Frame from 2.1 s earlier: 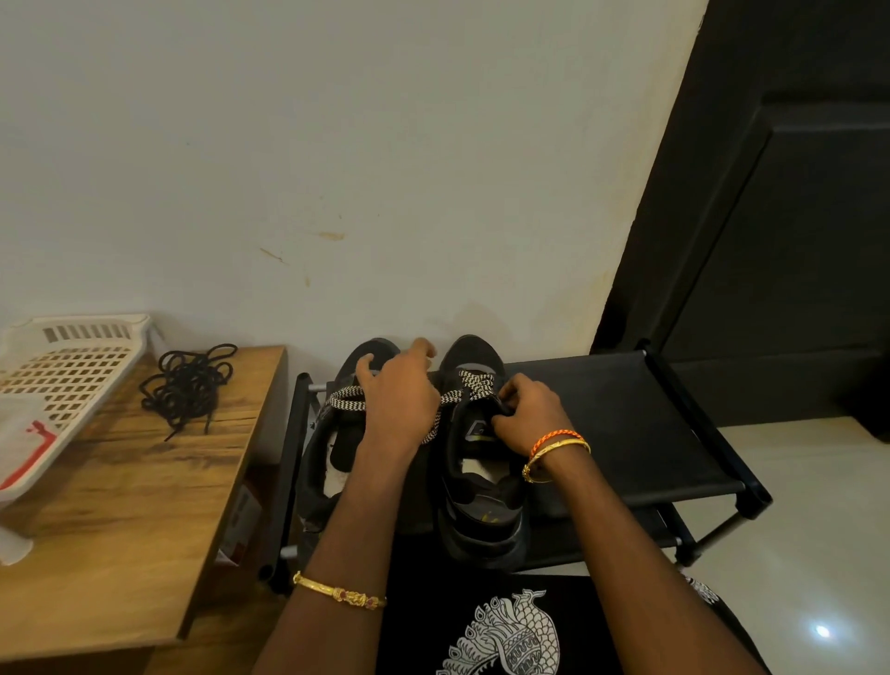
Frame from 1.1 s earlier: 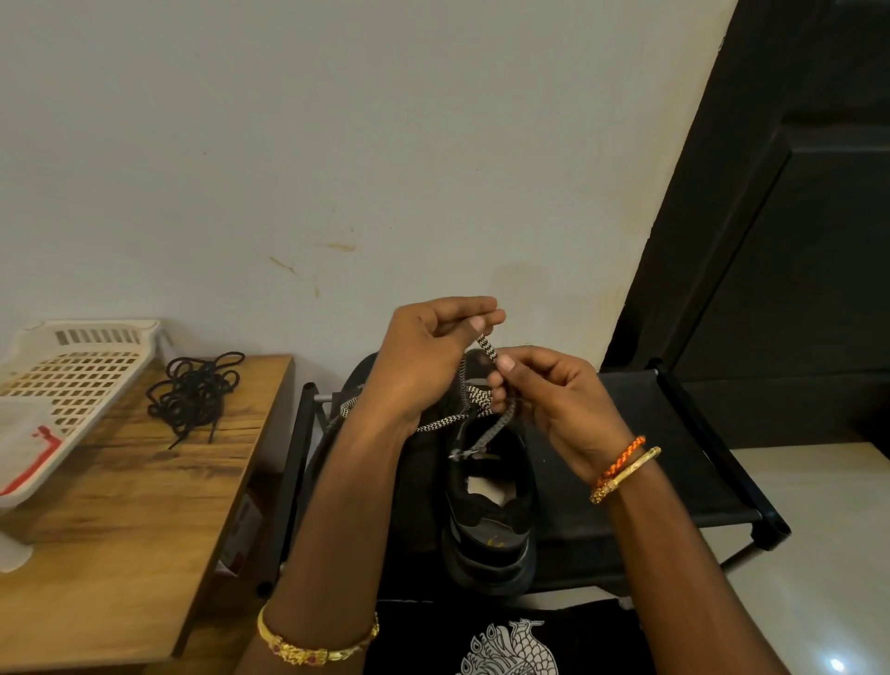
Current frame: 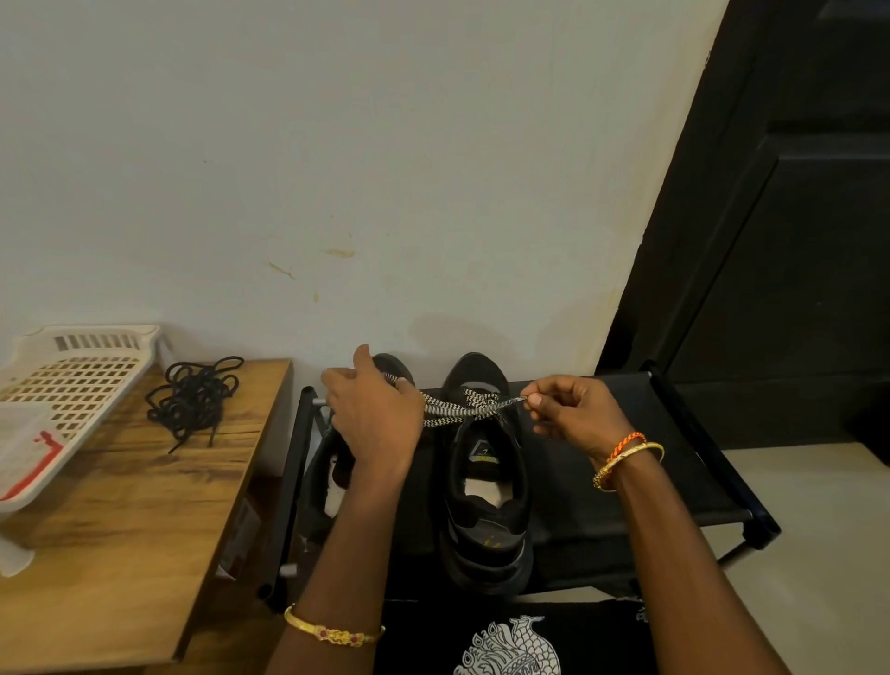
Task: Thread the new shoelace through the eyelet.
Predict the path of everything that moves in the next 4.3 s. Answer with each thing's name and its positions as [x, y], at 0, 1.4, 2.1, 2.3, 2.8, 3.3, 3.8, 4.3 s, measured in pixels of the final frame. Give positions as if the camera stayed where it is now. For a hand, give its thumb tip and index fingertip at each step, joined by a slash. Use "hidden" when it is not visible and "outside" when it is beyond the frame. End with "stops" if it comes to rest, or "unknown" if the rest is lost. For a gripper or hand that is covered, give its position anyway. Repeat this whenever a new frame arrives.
black-and-white patterned shoelace: [466, 406] [475, 400] [480, 400] stops
left hand: [404, 371]/[375, 343] [492, 419]/[495, 414] [503, 416]/[502, 419] [504, 416]/[504, 417] [511, 417]/[503, 416] [505, 418]/[504, 425] [504, 414]/[503, 420] [508, 415]/[506, 417]
right hand: [530, 400]/[520, 397] [520, 424]/[512, 424] [522, 429]/[515, 424] [522, 428]/[517, 425] [520, 427]/[515, 424] [519, 428]/[516, 423] [521, 421]/[514, 421] [510, 414]/[516, 431]

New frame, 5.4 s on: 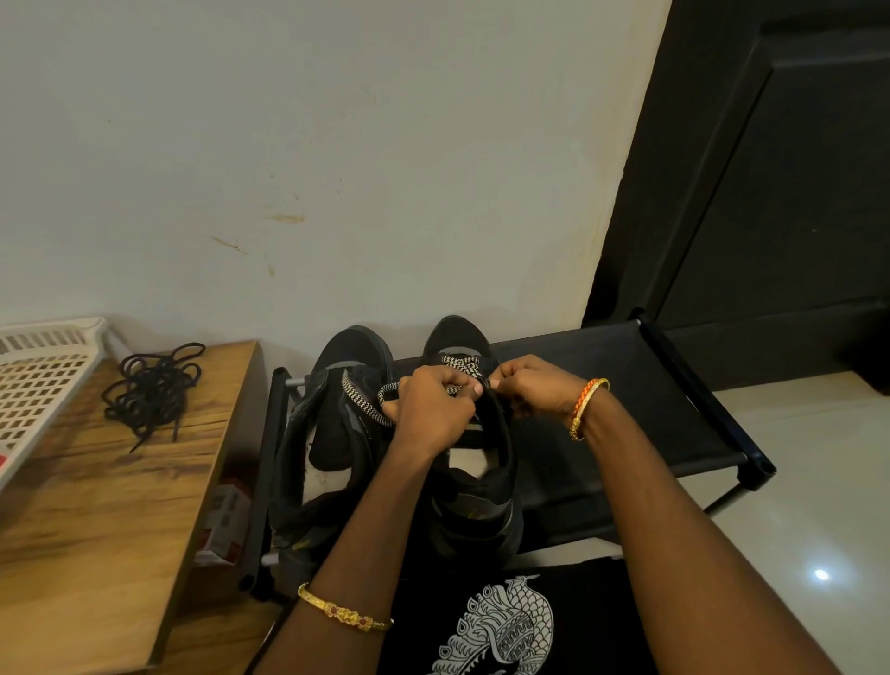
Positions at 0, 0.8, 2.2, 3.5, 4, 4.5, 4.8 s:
black-and-white patterned shoelace: [462, 367] [464, 367] [455, 376] [454, 376] [468, 392] [463, 403] [453, 375]
left hand: [476, 380]/[477, 387] [485, 380]/[482, 390] [444, 424]/[439, 387] [421, 379]/[410, 376] [455, 422]/[473, 437] [413, 429]/[415, 435] [459, 399]/[458, 406]
right hand: [489, 383]/[489, 399] [499, 373]/[504, 386] [496, 387]/[492, 386] [521, 368]/[509, 366] [539, 346]/[526, 322] [562, 394]/[567, 364] [468, 405]/[452, 386]

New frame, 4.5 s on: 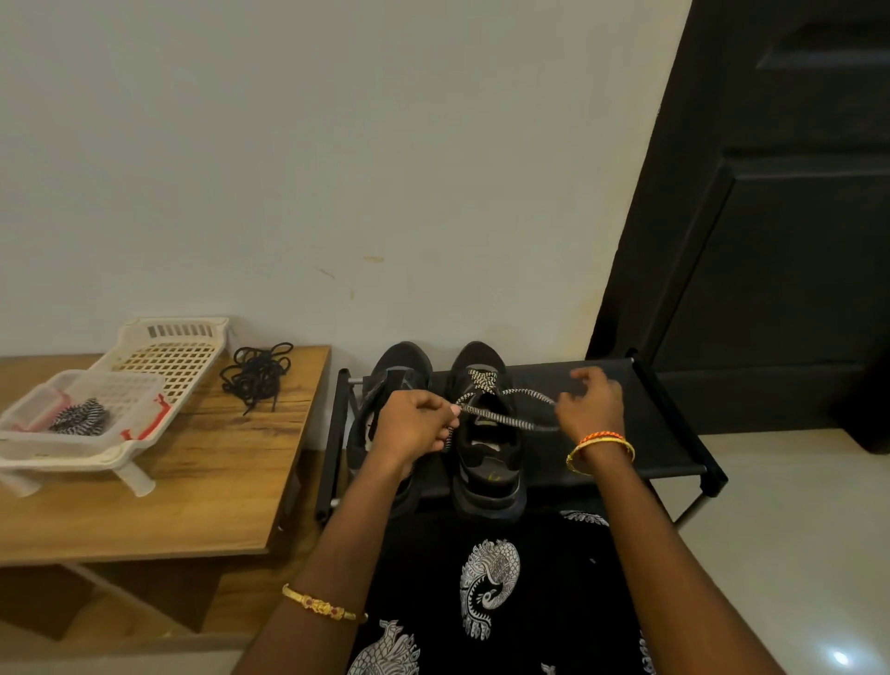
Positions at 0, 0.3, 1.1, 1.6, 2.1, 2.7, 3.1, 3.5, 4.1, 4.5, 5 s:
black-and-white patterned shoelace: [489, 397] [484, 377] [482, 379] [480, 378] [481, 379] [481, 378] [483, 377] [484, 382] [472, 383] [469, 385] [482, 384]
left hand: [456, 408]/[457, 412] [487, 394]/[486, 400] [481, 398]/[476, 395] [467, 390]/[469, 394] [470, 391]/[474, 395] [463, 400]/[473, 396] [469, 399]/[477, 392] [465, 395]/[470, 396] [333, 332]/[333, 338] [423, 366]/[416, 340] [465, 391]/[467, 401]
right hand: [560, 398]/[565, 378] [493, 398]/[483, 384] [499, 379]/[498, 377] [486, 395]/[488, 395] [481, 400]/[481, 402] [480, 406]/[477, 401] [479, 401]/[487, 389] [481, 405]/[492, 381] [509, 428]/[530, 375] [505, 429]/[524, 385] [502, 426]/[519, 393]

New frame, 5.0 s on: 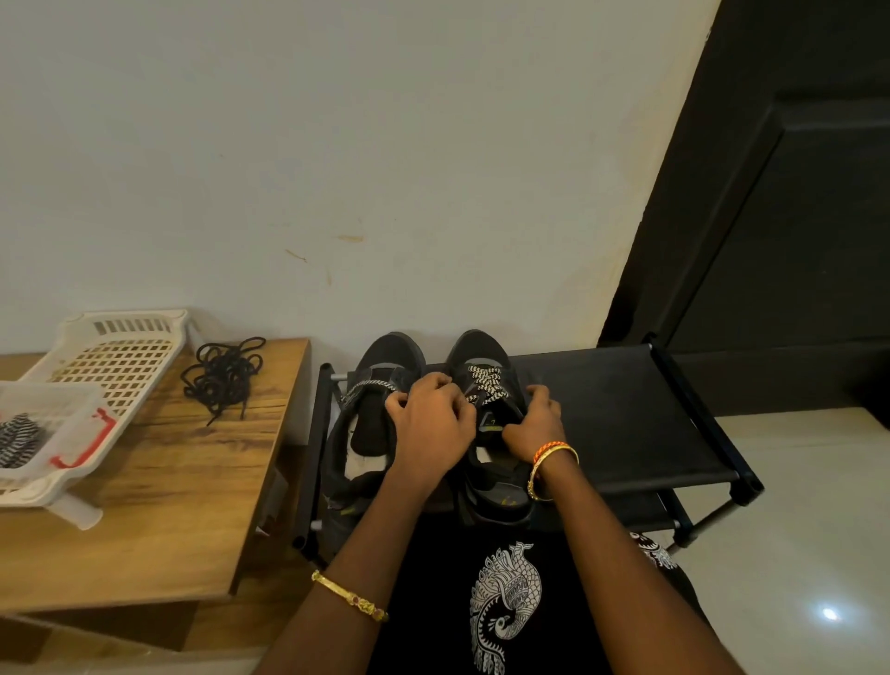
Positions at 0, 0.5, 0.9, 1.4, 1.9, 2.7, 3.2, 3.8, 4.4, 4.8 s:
left hand: [463, 395]/[465, 405] [463, 372]/[465, 356] [495, 340]/[512, 324] [460, 354]/[458, 337] [492, 375]/[498, 373] [498, 394]/[494, 392] [501, 396]/[502, 401] [514, 399]/[512, 409] [508, 398]/[504, 403] [505, 406]/[502, 393]
right hand: [506, 431]/[525, 391] [505, 414]/[509, 393] [483, 381]/[471, 368] [514, 370]/[511, 367] [503, 380]/[505, 378] [518, 400]/[514, 403] [519, 402]/[516, 404] [517, 398]/[513, 405] [522, 397]/[518, 404] [549, 386]/[544, 396]

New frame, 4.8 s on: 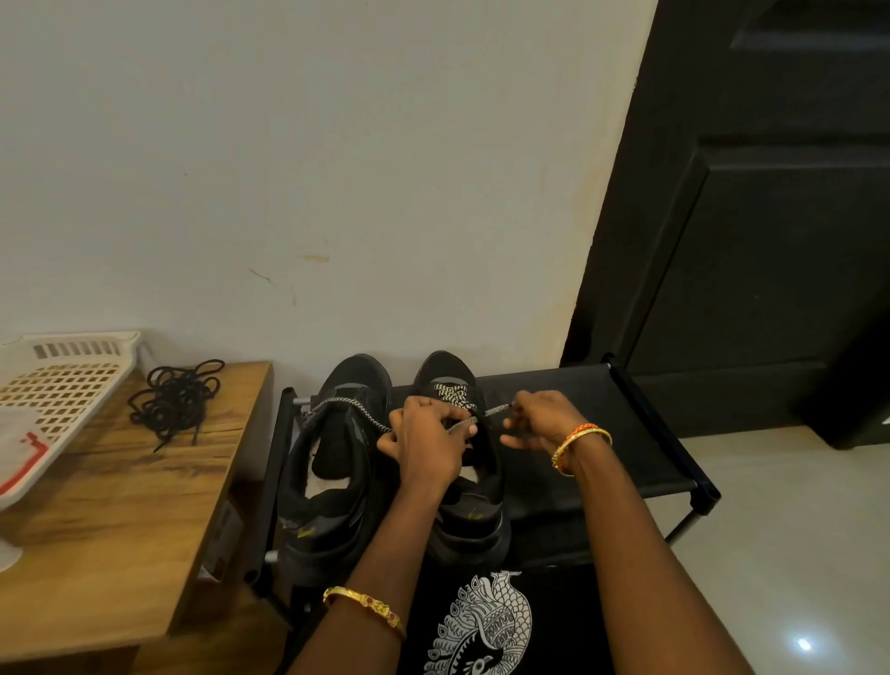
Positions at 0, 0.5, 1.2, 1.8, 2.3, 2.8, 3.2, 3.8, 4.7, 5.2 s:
black-and-white patterned shoelace: [456, 399] [462, 405] [453, 404] [450, 402] [452, 389] [453, 358] [467, 356] [459, 350] [454, 360] [449, 374]
left hand: [470, 421]/[467, 408] [448, 433]/[421, 398] [453, 423]/[438, 424] [415, 403]/[424, 419] [424, 312]/[444, 317] [462, 263]/[492, 305] [475, 282]/[502, 300] [465, 276]/[485, 309] [456, 287]/[457, 300] [372, 334]/[381, 356]
right hand: [513, 400]/[507, 410] [616, 403]/[634, 400] [496, 410]/[496, 414] [483, 405]/[488, 421] [484, 321]/[477, 327] [481, 264]/[474, 261] [487, 246]/[494, 260] [486, 253]/[466, 259] [473, 295]/[466, 305] [542, 331]/[543, 340]

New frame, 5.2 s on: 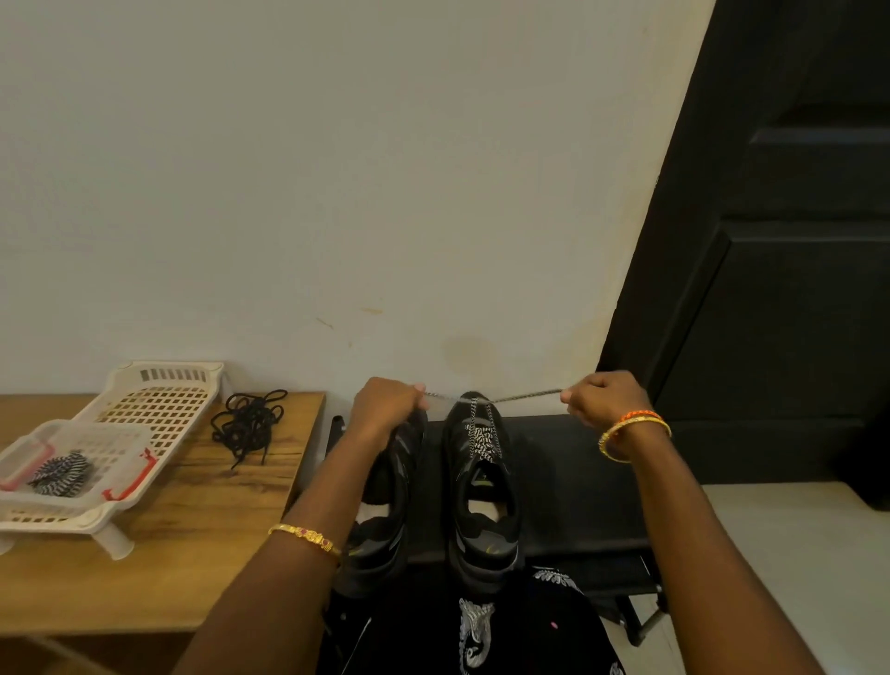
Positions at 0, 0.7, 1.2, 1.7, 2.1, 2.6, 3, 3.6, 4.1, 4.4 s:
black-and-white patterned shoelace: [481, 425] [477, 443] [480, 445] [481, 439] [481, 436] [479, 439] [481, 446] [485, 447] [479, 443] [475, 443]
left hand: [417, 385]/[424, 404] [454, 429]/[455, 418] [460, 444]/[460, 455] [459, 422]/[478, 432] [484, 446]/[490, 438] [485, 442]/[478, 426] [482, 437]/[485, 433] [483, 440]/[478, 439] [480, 442]/[483, 458] [475, 444]/[475, 450]
right hand: [564, 391]/[565, 400] [512, 459]/[515, 440] [493, 455]/[501, 471] [510, 420]/[500, 432] [486, 438]/[478, 425] [483, 441]/[475, 430] [488, 442]/[481, 428] [487, 434]/[480, 437] [495, 422]/[498, 445] [476, 441]/[492, 464]

